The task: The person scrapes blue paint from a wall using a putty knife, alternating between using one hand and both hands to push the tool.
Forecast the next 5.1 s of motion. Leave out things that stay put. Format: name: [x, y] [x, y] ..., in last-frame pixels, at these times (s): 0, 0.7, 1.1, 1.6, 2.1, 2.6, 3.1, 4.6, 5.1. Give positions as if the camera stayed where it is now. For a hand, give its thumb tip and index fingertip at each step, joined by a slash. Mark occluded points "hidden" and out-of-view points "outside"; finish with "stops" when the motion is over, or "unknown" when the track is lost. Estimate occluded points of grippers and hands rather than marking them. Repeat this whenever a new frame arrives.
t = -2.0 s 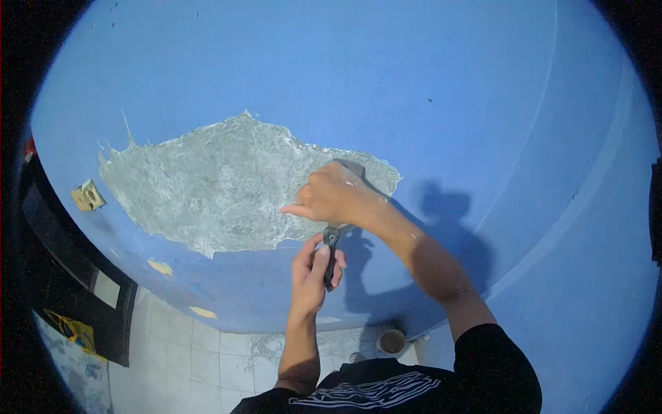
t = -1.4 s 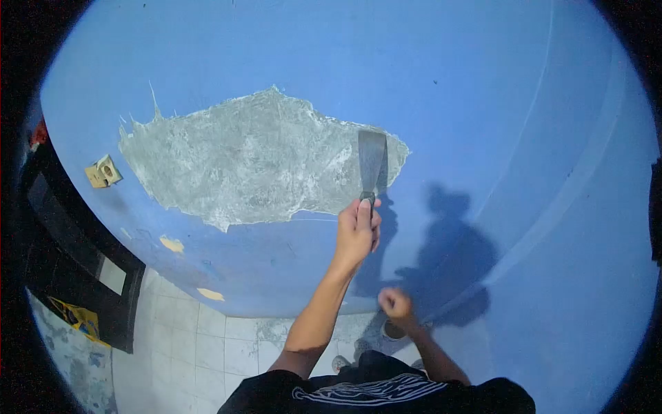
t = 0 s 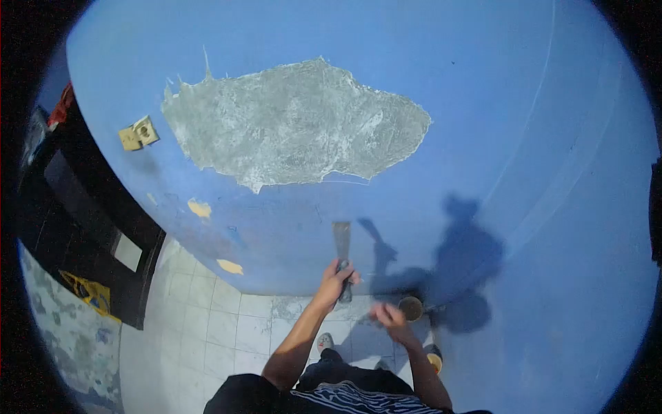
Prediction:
metal putty knife with black handle: [342, 259] [368, 151] [374, 139] [365, 133] [370, 138] [363, 139] [372, 141] [363, 138] [369, 134]
left hand: [351, 265]/[352, 264] [373, 107]/[382, 114] [376, 99]/[384, 112] [375, 96]/[378, 112] [375, 96]/[380, 110] [374, 96]/[377, 110] [375, 97]/[381, 109] [369, 93]/[377, 109] [372, 92]/[379, 109]
right hand: [378, 312]/[374, 312] [367, 165]/[356, 172] [373, 152]/[362, 165] [365, 148]/[350, 160] [374, 150]/[359, 160] [365, 147]/[350, 161] [375, 152]/[362, 166] [365, 148]/[353, 162] [370, 145]/[358, 156]

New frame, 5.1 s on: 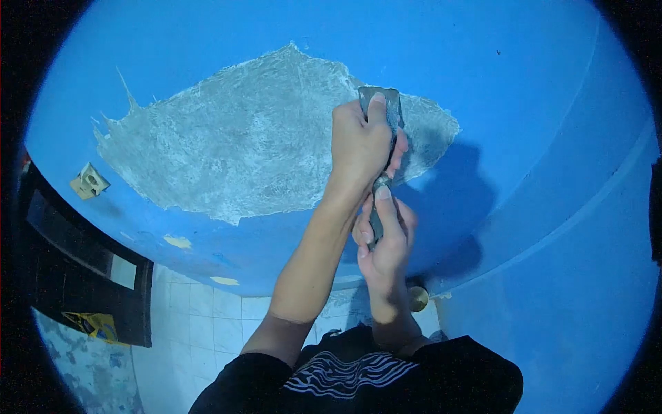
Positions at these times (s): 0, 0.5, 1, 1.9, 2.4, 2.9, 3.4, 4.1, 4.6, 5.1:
metal putty knife with black handle: [382, 171] [370, 177] [371, 173] [363, 178] [367, 175] [365, 173] [367, 176] [358, 178] stops
left hand: [383, 97]/[396, 127] [373, 105]/[385, 132] [371, 104]/[383, 132] [370, 105]/[381, 130] [368, 99]/[379, 125] [367, 104]/[380, 127] [368, 98]/[383, 117] [362, 99]/[379, 120] [367, 103]/[380, 129] [375, 113]/[386, 140]
right hand: [385, 189]/[367, 208] [369, 192]/[355, 214] [370, 189]/[358, 206] [366, 188]/[350, 206] [372, 184]/[359, 208] [371, 187]/[356, 212] [372, 190]/[356, 211] [355, 194]/[340, 208] [346, 193]/[328, 210] [360, 191]/[343, 211]

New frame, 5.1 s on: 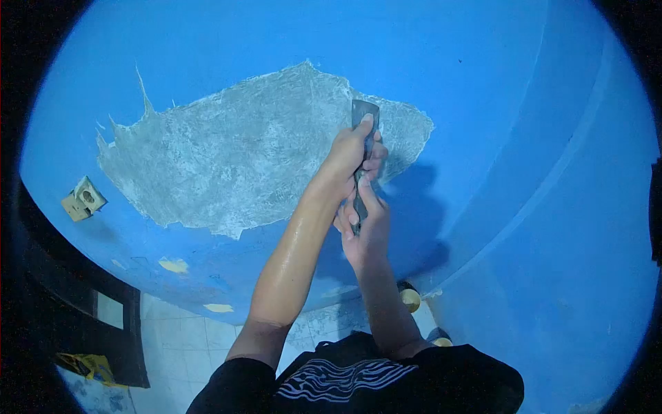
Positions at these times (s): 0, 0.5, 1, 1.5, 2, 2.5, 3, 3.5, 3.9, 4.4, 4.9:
metal putty knife with black handle: [361, 168] [367, 171] [359, 167] [361, 163] [371, 168] [361, 159] [378, 167] [386, 151] [400, 159] [395, 161] [385, 176]
left hand: [372, 116]/[381, 137] [374, 106]/[376, 131] [374, 105]/[372, 129] [380, 107]/[377, 129] [384, 109]/[379, 131] [384, 111]/[379, 128] [396, 114]/[389, 136] [402, 103]/[398, 123] [415, 113]/[416, 133] [303, 295]/[308, 306] [285, 347]/[289, 353]
right hand: [368, 177]/[356, 196] [374, 177]/[364, 193] [367, 176]/[352, 194] [369, 174]/[351, 188] [380, 176]/[365, 191] [368, 171]/[351, 184] [386, 177]/[369, 194] [396, 163]/[380, 177] [410, 172]/[390, 183] [404, 173]/[387, 184] [393, 184]/[378, 197]

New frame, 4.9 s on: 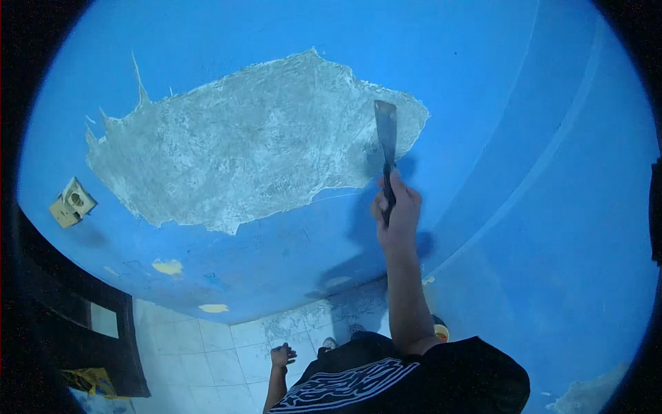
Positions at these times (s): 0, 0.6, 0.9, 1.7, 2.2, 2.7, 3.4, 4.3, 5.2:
metal putty knife with black handle: [388, 162] [395, 205] [394, 160] [401, 186] [395, 165] [414, 153] [391, 149] [415, 192] [404, 179]
left hand: [285, 343]/[290, 348] [289, 351]/[293, 357] [287, 363]/[292, 367] [302, 391]/[304, 393] [276, 386]/[281, 390] [284, 380]/[288, 385] stops
right hand: [396, 171]/[382, 184] [403, 221]/[394, 208] [405, 171]/[402, 164] [407, 199]/[401, 199] [401, 175]/[399, 173] [424, 160]/[419, 161] [401, 171]/[401, 174] [419, 200]/[410, 209] [414, 182]/[405, 207]

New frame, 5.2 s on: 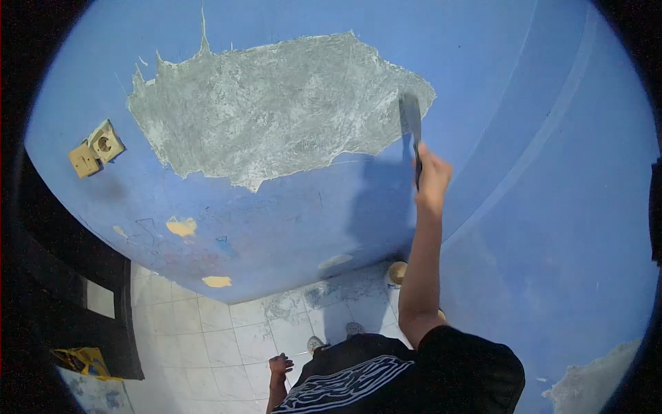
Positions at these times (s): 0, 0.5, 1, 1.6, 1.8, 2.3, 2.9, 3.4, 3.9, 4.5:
metal putty knife with black handle: [416, 139] [414, 118] [419, 141] [419, 116] [417, 126] [412, 121] [407, 127] [405, 124] [403, 142] [418, 114]
right hand: [424, 141]/[417, 162] [417, 123]/[412, 143] [425, 143]/[418, 162] [420, 121]/[418, 142] [427, 133]/[420, 151] [423, 121]/[413, 139] [416, 134]/[409, 156] [413, 121]/[404, 139] [409, 137]/[400, 152] [427, 118]/[415, 132]

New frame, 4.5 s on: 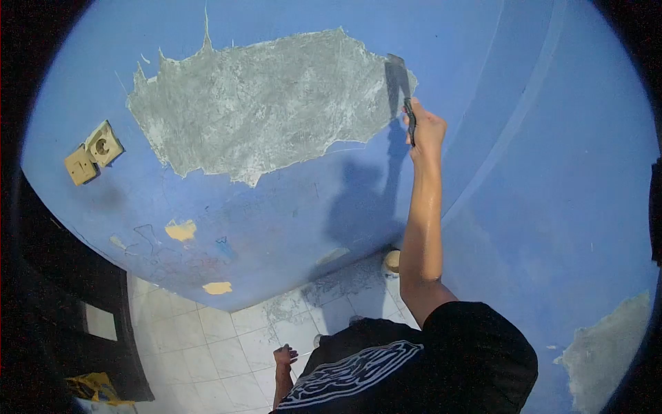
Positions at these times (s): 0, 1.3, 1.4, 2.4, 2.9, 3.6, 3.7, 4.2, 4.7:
metal putty knife with black handle: [405, 97] [377, 100] [380, 103] [349, 83] [382, 67] [325, 152] [332, 132] [356, 92] [354, 90]
left hand: [287, 345]/[292, 348] [278, 355]/[283, 359] [275, 352]/[280, 356] [274, 352]/[280, 356] [277, 354]/[282, 357] [324, 160]/[328, 150] [331, 141]/[332, 129] [361, 104]/[349, 86] [354, 103]/[347, 91]
right hand: [413, 99]/[404, 113] [385, 108]/[377, 118] [389, 103]/[379, 111] [358, 87]/[343, 97] [389, 67]/[375, 71] [329, 152]/[324, 156] [352, 119]/[347, 120] [361, 61]/[354, 76] [367, 60]/[359, 79]

